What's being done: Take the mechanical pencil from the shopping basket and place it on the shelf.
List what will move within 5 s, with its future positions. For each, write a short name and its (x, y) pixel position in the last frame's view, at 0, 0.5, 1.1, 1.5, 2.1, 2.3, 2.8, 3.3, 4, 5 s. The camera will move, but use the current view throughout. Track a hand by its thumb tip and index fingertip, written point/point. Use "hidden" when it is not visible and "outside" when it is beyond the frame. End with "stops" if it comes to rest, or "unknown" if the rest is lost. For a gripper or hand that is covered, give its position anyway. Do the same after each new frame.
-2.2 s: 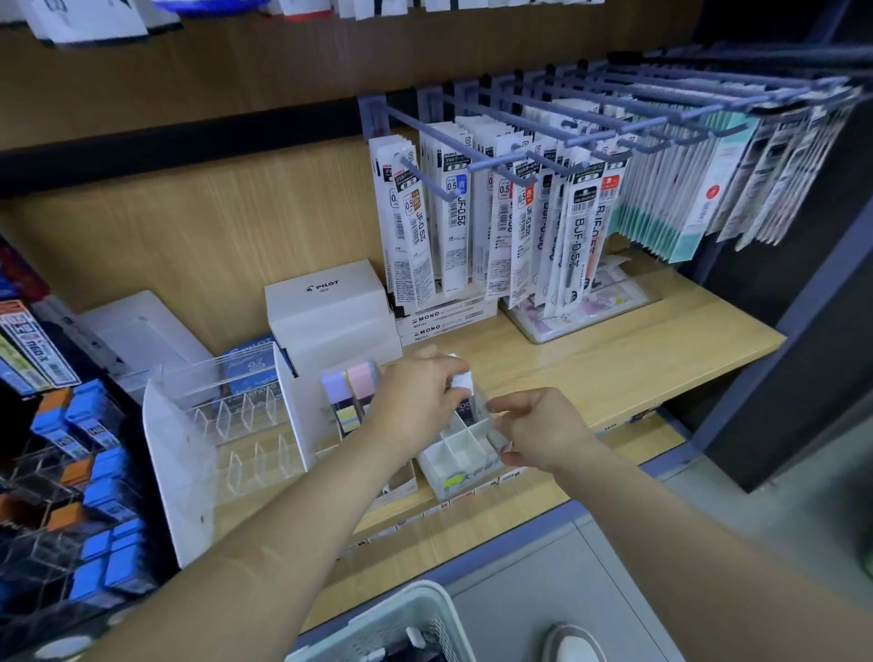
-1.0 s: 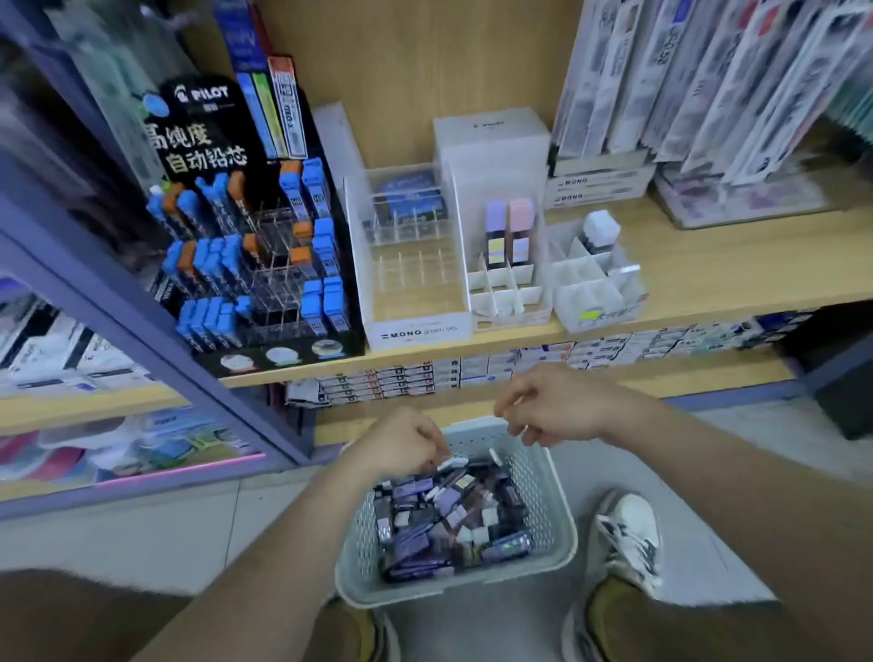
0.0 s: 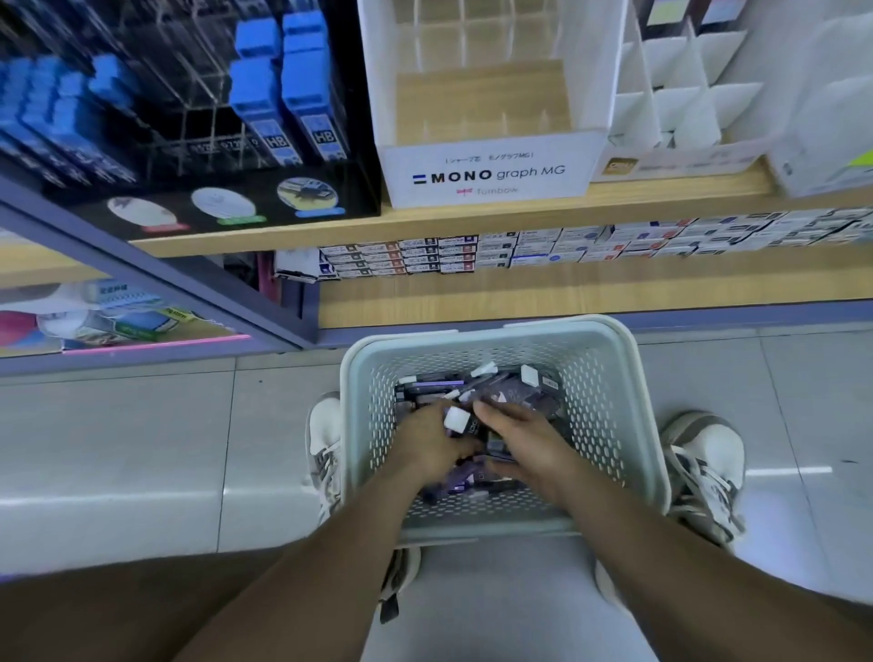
purple lead case: hidden (425, 392) (447, 369) (417, 351) (448, 357) (447, 348) (425, 308) (423, 295) outside hidden
blue lead case with green cap: hidden (452, 431) (473, 412) (482, 388) (486, 386) (491, 381) (510, 345) (725, 131) outside outside
white-capped lead case: hidden hidden hidden hidden hidden hidden (512, 400) (687, 249) outside outside
white-capped lead case: hidden hidden (507, 403) (528, 390) (530, 385) (532, 384) (594, 363) outside outside outside
blue lead case: hidden (533, 434) (529, 460) (524, 458) (521, 466) (521, 465) (579, 461) (841, 381) outside outside
left hand: (478, 442)/(468, 423) (459, 392)/(460, 395) (493, 362)/(493, 368) (474, 330)/(470, 348) (488, 324)/(461, 373) (490, 317)/(455, 364) (479, 268)/(453, 330) (516, 275)/(546, 220) outside outside
right hand: (469, 409)/(466, 410) (513, 392)/(513, 403) (485, 428)/(478, 421) (490, 388)/(472, 405) (468, 414)/(464, 403) (468, 422)/(467, 409) (527, 422)/(517, 390) (718, 272)/(669, 246) outside outside

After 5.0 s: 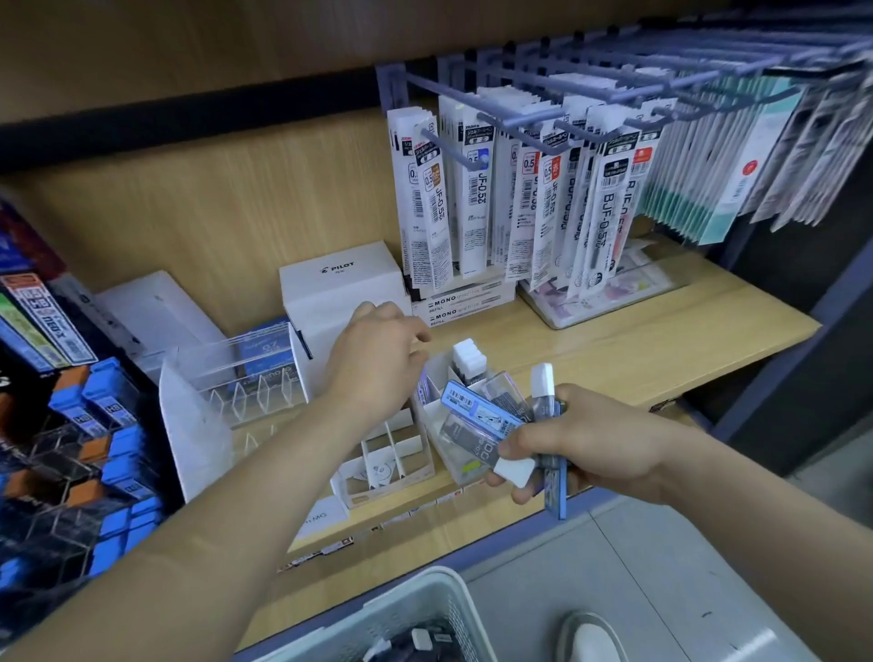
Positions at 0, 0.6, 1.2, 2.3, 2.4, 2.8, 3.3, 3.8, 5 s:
blue lead case with green cap: (480, 411) (444, 361) (428, 353) (440, 393) (435, 395) (435, 413) stops
purple lead case: hidden (454, 391) (487, 359) (510, 340) (509, 343) (482, 389) (455, 371) (457, 391) (418, 363)
white-capped lead case: (487, 450) (466, 428) (485, 393) (506, 378) (507, 382) (491, 425) (485, 418) (485, 408) (486, 391)
white-capped lead case: (544, 396) (533, 381) (557, 361) (580, 356) (581, 355) (553, 385) (553, 378) (546, 365) (556, 367)
white-capped lead case: hidden hidden (523, 353) (547, 343) (547, 344) (519, 379) (518, 373) (512, 356) (524, 356)
blue lead case: (555, 478) (528, 466) (534, 429) (549, 418) (550, 422) (545, 462) (540, 454) (526, 438) (541, 436)
left hand: (425, 341)/(429, 333) (429, 358)/(432, 355) (411, 351)/(441, 319) (445, 352)/(453, 342) (439, 362)/(450, 361) (432, 374)/(436, 373) (443, 363)/(445, 360) (450, 394)/(498, 330) (421, 351)/(428, 337)
right hand: (499, 449)/(487, 449) (476, 424)/(467, 428) (494, 383)/(488, 389) (517, 371)/(509, 377) (517, 375)/(509, 378) (501, 418)/(493, 417) (492, 406)/(489, 411) (485, 386)/(479, 391) (503, 380)/(499, 396)

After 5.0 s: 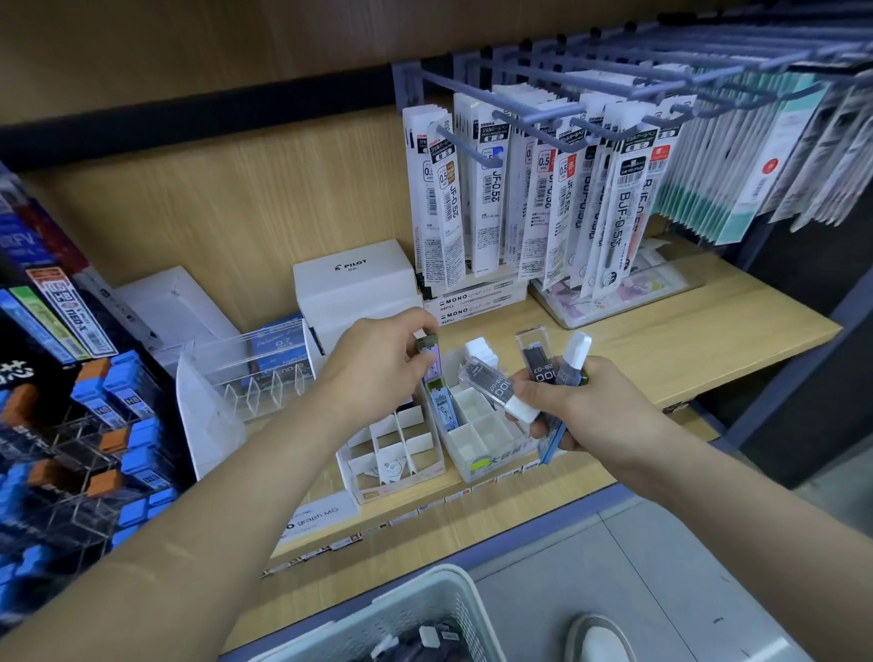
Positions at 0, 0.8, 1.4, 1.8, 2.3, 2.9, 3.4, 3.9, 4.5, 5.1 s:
white-capped lead case: (499, 389) (484, 386) (466, 400) (471, 352) (483, 352) (499, 378) (495, 377) (490, 375) hidden hidden
white-capped lead case: (570, 366) (559, 357) (548, 348) (629, 330) (611, 336) (604, 346) (562, 362) (497, 315) (490, 371) (498, 385)
white-capped lead case: (537, 355) (524, 351) (519, 333) (596, 323) (578, 335) (564, 346) (518, 390) (496, 414) (559, 341) (544, 355)
purple lead case: hidden hidden hidden (563, 401) (558, 414) (552, 428) hidden hidden (572, 409) (566, 412)
blue lead case: (554, 435) (542, 433) (525, 420) (592, 394) (582, 406) (582, 419) (560, 433) (562, 434) (599, 394) (595, 399)
left hand: (434, 348)/(440, 335) (471, 365)/(471, 354) (485, 396)/(503, 345) (467, 335)/(462, 318) (512, 369)/(508, 382) (502, 366)/(504, 346) (563, 351)/(571, 336) (480, 289)/(473, 291) (493, 348)/(500, 328) (489, 354)/(505, 352)
right hand: (516, 379)/(511, 394) (496, 374)/(494, 393) (483, 350)/(491, 376) (566, 349)/(556, 354) (554, 363)/(543, 369) (552, 367)/(555, 367) (506, 404)/(511, 399) (494, 413)/(520, 433) (572, 344)/(564, 354) (560, 344)/(544, 343)

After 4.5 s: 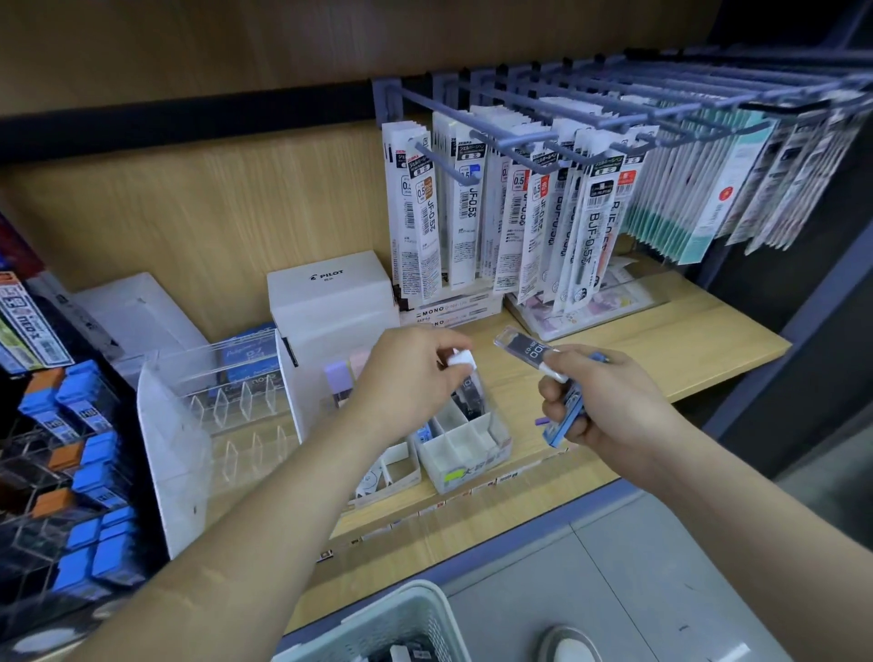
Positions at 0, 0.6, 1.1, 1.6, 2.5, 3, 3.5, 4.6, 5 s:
white-capped lead case: (532, 355) (517, 368) (508, 346) (417, 354) (364, 385) (465, 390) (477, 395) (476, 400) (475, 402)
purple lead case: (544, 422) (539, 424) (521, 411) (451, 451) (542, 409) (577, 390) (559, 390) (452, 404) (391, 346)
blue lead case: (570, 407) (566, 412) (552, 400) (488, 419) (577, 393) (602, 392) (599, 414) (539, 435) (550, 407)
left hand: (468, 361)/(475, 342) (465, 367)/(480, 365) (501, 351)/(506, 323) (430, 358)/(410, 296) (344, 356)/(344, 353) (467, 373)/(467, 360) (490, 396)/(483, 387) (455, 354)/(469, 330) (370, 319)/(367, 318)
right hand: (544, 358)/(537, 367) (533, 358)/(518, 357) (532, 307)/(515, 354) (440, 351)/(422, 385) (541, 354)/(523, 359) (593, 376)/(554, 349) (588, 392)/(528, 333) (452, 364)/(452, 386) (539, 380)/(515, 337)

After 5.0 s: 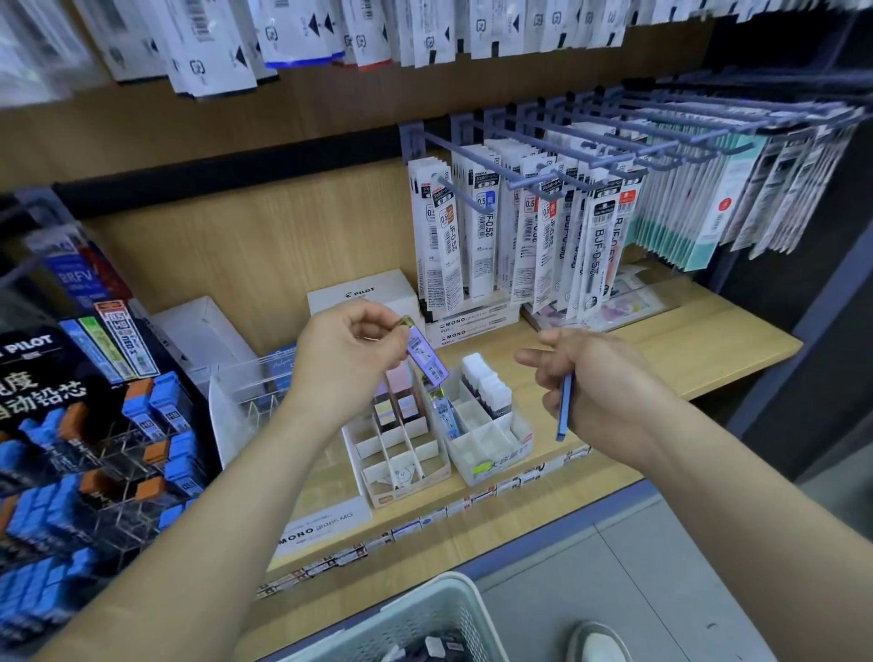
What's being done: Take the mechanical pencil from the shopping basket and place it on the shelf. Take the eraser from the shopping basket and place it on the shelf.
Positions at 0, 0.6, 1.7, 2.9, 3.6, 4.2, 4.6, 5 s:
purple lead case: (423, 352) (428, 370) (432, 380) hidden hidden hidden hidden hidden
blue lead case: (565, 403) hidden hidden (438, 363) (449, 416) (442, 403) stops
left hand: (405, 330)/(402, 329) (421, 356)/(424, 351) (428, 367)/(429, 357) (410, 333)/(410, 331) (448, 392)/(446, 394) (403, 419)/(422, 420) outside outside
right hand: (553, 379)/(531, 342) (469, 402)/(464, 391) (446, 392)/(441, 393) (441, 356)/(429, 372) (515, 356)/(503, 363) (457, 425)/(451, 446) (413, 637)/(412, 657) outside

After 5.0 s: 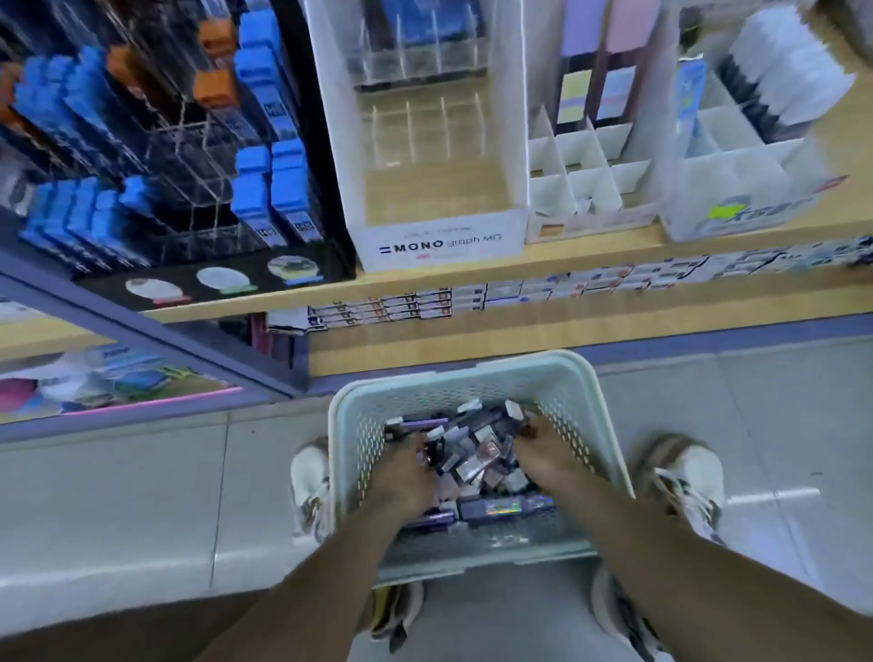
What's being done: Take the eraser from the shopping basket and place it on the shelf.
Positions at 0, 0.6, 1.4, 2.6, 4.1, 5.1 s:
bunch of pink and clear lead cases: hidden (469, 456) (469, 445) (472, 329) outside (790, 9)
left hand: (429, 467)/(429, 447) (477, 492)/(444, 428) (463, 446)/(458, 427) (463, 243)/(476, 293) outside (577, 18)/outside
right hand: (502, 441)/(504, 435) (475, 475)/(479, 445) (476, 428)/(471, 420) (572, 307)/(583, 259) outside (699, 75)/(716, 26)

